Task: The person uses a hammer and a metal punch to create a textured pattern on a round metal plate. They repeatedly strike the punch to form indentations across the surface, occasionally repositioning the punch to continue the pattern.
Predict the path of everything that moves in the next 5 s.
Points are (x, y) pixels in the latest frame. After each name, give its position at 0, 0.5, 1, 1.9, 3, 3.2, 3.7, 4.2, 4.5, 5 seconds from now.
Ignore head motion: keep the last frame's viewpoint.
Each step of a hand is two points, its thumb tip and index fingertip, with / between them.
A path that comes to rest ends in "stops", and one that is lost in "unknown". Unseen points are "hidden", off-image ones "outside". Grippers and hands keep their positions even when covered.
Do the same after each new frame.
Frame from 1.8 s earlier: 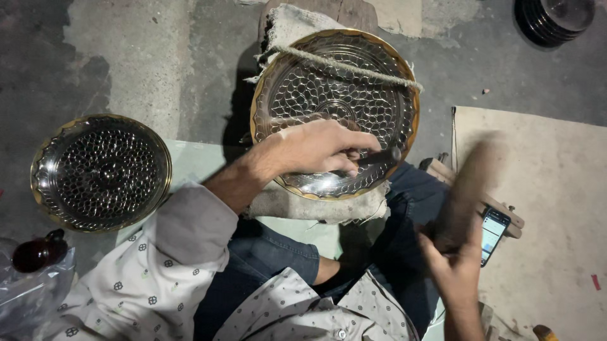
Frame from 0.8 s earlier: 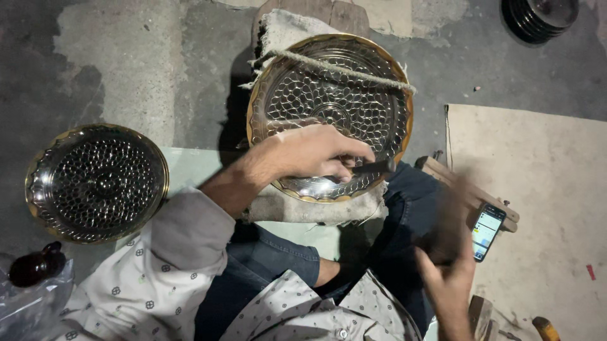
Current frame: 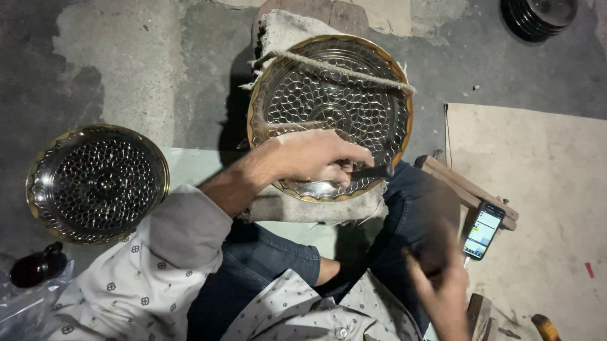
wooden mallet stick: (434, 242) (433, 226) (406, 222) (421, 234) (347, 331) (320, 320) stops
dark metal punch: (370, 172) (361, 165) (363, 168) (360, 171) (172, 159) (175, 162) (209, 181) (164, 117) (189, 178) (192, 191)
round gold-rimmed textured metal plate: (330, 117) (330, 117) (330, 117) (330, 117) (330, 117) (330, 117) (288, 145) (286, 142) (283, 139) (288, 143)
pale rope: (341, 71) (341, 71) (341, 71) (341, 71) (341, 71) (341, 71) (341, 71) (292, 117) (281, 137) (287, 149)
left hand: (346, 187)/(372, 166) (337, 176)/(364, 157) (339, 181)/(365, 160) (333, 180)/(361, 162) (203, 182)/(193, 164) (193, 166)/(177, 149) (227, 173)/(220, 145) (202, 87)/(208, 83) (220, 158)/(199, 131) (225, 163)/(199, 125)
right hand: (406, 259)/(442, 228) (399, 253)/(441, 220) (393, 258)/(428, 221) (408, 274)/(438, 236) outside/(362, 322) (346, 287)/(356, 253) (363, 153)/(392, 118) (369, 146)/(380, 141) (367, 153)/(381, 140) (370, 161)/(378, 144)

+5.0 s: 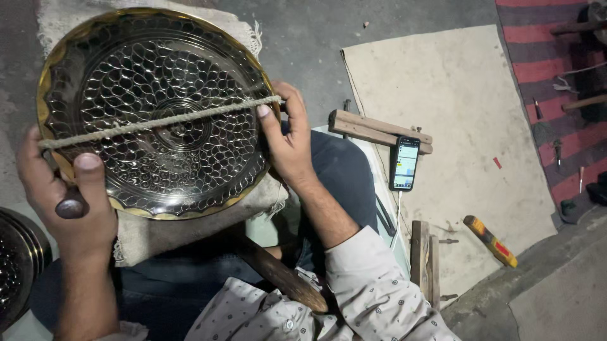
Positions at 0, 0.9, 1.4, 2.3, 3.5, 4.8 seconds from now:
wooden mallet stick: (281, 275) (281, 275) (268, 269) (325, 163) (283, 151) (289, 150)
dark metal punch: (72, 201) (19, 236) (124, 235) (216, 180) (214, 180) (189, 199)
round gold-rimmed textured metal plate: (159, 116) (220, 138) stops
pale rope: (161, 122) (217, 161) stops
left hand: (94, 158)/(49, 128) (62, 200)/(14, 190) (144, 243)/(145, 234) (226, 199)/(208, 166) (223, 196)/(213, 166) (211, 210)/(182, 195)
right hand: (264, 110)/(268, 91) (299, 182)/(306, 151) (296, 278)/(276, 255) (349, 185)/(348, 147) (320, 165)/(301, 120) (312, 135)/(290, 116)

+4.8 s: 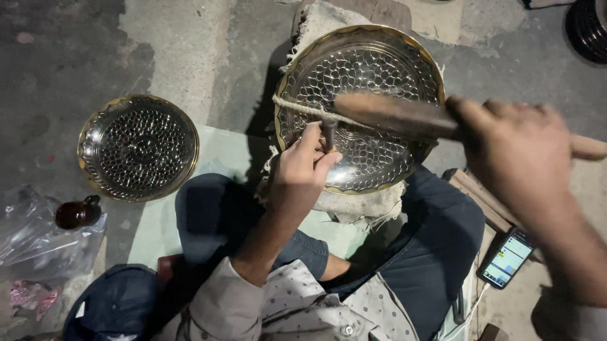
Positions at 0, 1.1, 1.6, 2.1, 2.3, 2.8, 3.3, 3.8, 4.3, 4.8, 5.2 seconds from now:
wooden mallet stick: (455, 123) (428, 120) (422, 118) (452, 128) (449, 133) (477, 195) (481, 211) (467, 200) (455, 207) (443, 207) (437, 232)
dark metal punch: (329, 135) (329, 140) (331, 140) (327, 144) (329, 149) (361, 160) (378, 164) (377, 164) (376, 165) (376, 167) (379, 180)
left hand: (339, 155)/(327, 128) (337, 158)/(326, 130) (337, 161)/(327, 131) (338, 165)/(326, 148) (338, 170)/(323, 155) (358, 181)/(368, 149) (358, 184)/(380, 154) (358, 183)/(378, 153) (358, 184)/(381, 153) (354, 184)/(379, 157) (354, 188)/(382, 171)
right hand: (469, 132)/(458, 103) (443, 130)/(429, 92) (439, 140)/(437, 94) (458, 137)/(459, 94) (460, 137)/(451, 98) (450, 239)/(468, 208) (445, 235)/(480, 199) (436, 238)/(466, 194) (433, 236)/(466, 196) (445, 250)/(472, 209) (429, 264)/(460, 229)

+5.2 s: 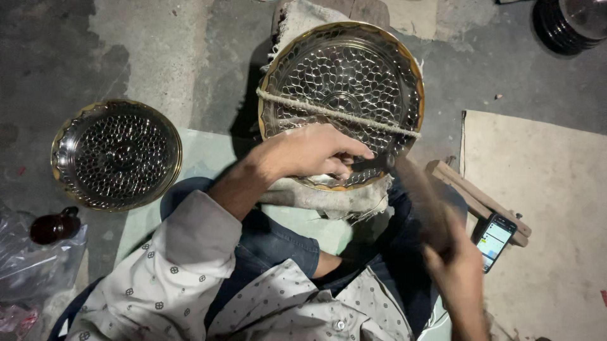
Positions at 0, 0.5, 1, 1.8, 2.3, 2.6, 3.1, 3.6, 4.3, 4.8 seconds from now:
wooden mallet stick: (429, 210) (450, 193) (467, 130) (440, 145) (466, 145) (446, 155) (449, 157) (526, 117) (445, 137) (441, 148)
dark metal punch: (371, 164) (354, 134) (355, 131) (354, 134) (360, 135) (359, 136) (355, 128) (355, 137) (357, 142) (357, 145)
left hand: (347, 173)/(373, 154) (347, 153)/(361, 118) (348, 152)/(357, 119) (348, 152)/(359, 123) (346, 152)/(359, 121) (350, 154)/(361, 123) (355, 151)/(356, 121) (354, 161)/(353, 126) (356, 166)/(357, 135) (355, 167)/(356, 134)
right hand: (422, 244)/(449, 208) (435, 231)/(465, 192) (447, 184)/(460, 135) (438, 183)/(453, 139) (442, 190)/(466, 144) (449, 191)/(469, 144) (460, 190)/(474, 151) (463, 164)/(501, 126) (446, 169)/(459, 123) (451, 179)/(465, 132)

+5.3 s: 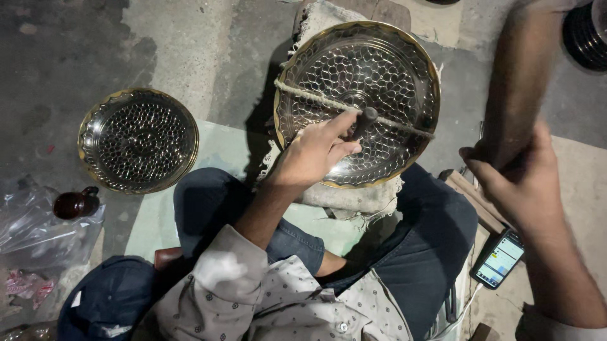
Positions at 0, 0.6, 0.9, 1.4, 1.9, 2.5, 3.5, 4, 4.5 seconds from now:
wooden mallet stick: (514, 104) (468, 123) (472, 121) (449, 139) (456, 154) (471, 155) (461, 124) (455, 116) (461, 133)
dark metal punch: (362, 125) (363, 130) (366, 132) (365, 136) (365, 140) (365, 140) (342, 141) stops
left hand: (359, 147)/(360, 111) (362, 156)/(361, 126) (363, 158)/(363, 131) (361, 160)/(362, 130) (362, 163)/(364, 132) (364, 161)/(365, 134) (354, 154)/(341, 133) (355, 157)/(341, 133) (354, 158)/(342, 140)
right hand: (468, 160)/(488, 120) (475, 159)/(496, 116) (459, 164)/(478, 117) (453, 172)/(470, 126) (458, 175)/(474, 133) (480, 168)/(488, 134) (460, 131)/(456, 86) (463, 133)/(457, 98) (465, 146)/(461, 103)

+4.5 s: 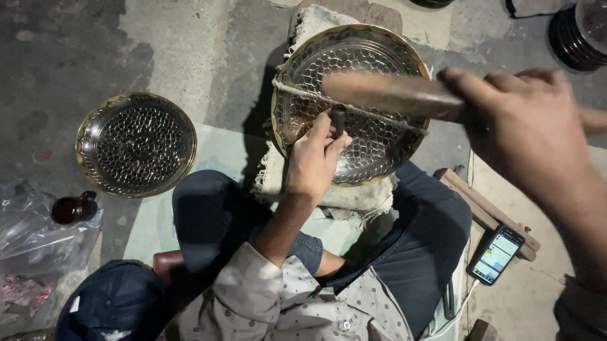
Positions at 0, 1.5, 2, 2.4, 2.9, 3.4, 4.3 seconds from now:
wooden mallet stick: (451, 102) (462, 85) (446, 104) (452, 102) (466, 114) (516, 77) (467, 104)
dark metal punch: (339, 120) (347, 113) (346, 116) (348, 116) (348, 117) (361, 108) (362, 109)
left hand: (348, 138)/(335, 121) (354, 132)/(346, 103) (351, 136)/(343, 114) (352, 136)/(346, 109) (356, 134)/(348, 106) (365, 129)/(365, 94) (365, 129)/(362, 107)
right hand: (454, 115)/(449, 72) (473, 107)/(469, 68) (451, 125)/(457, 79) (467, 113)/(461, 84) (484, 121)/(480, 85) (499, 120)/(525, 77) (471, 123)/(482, 80)

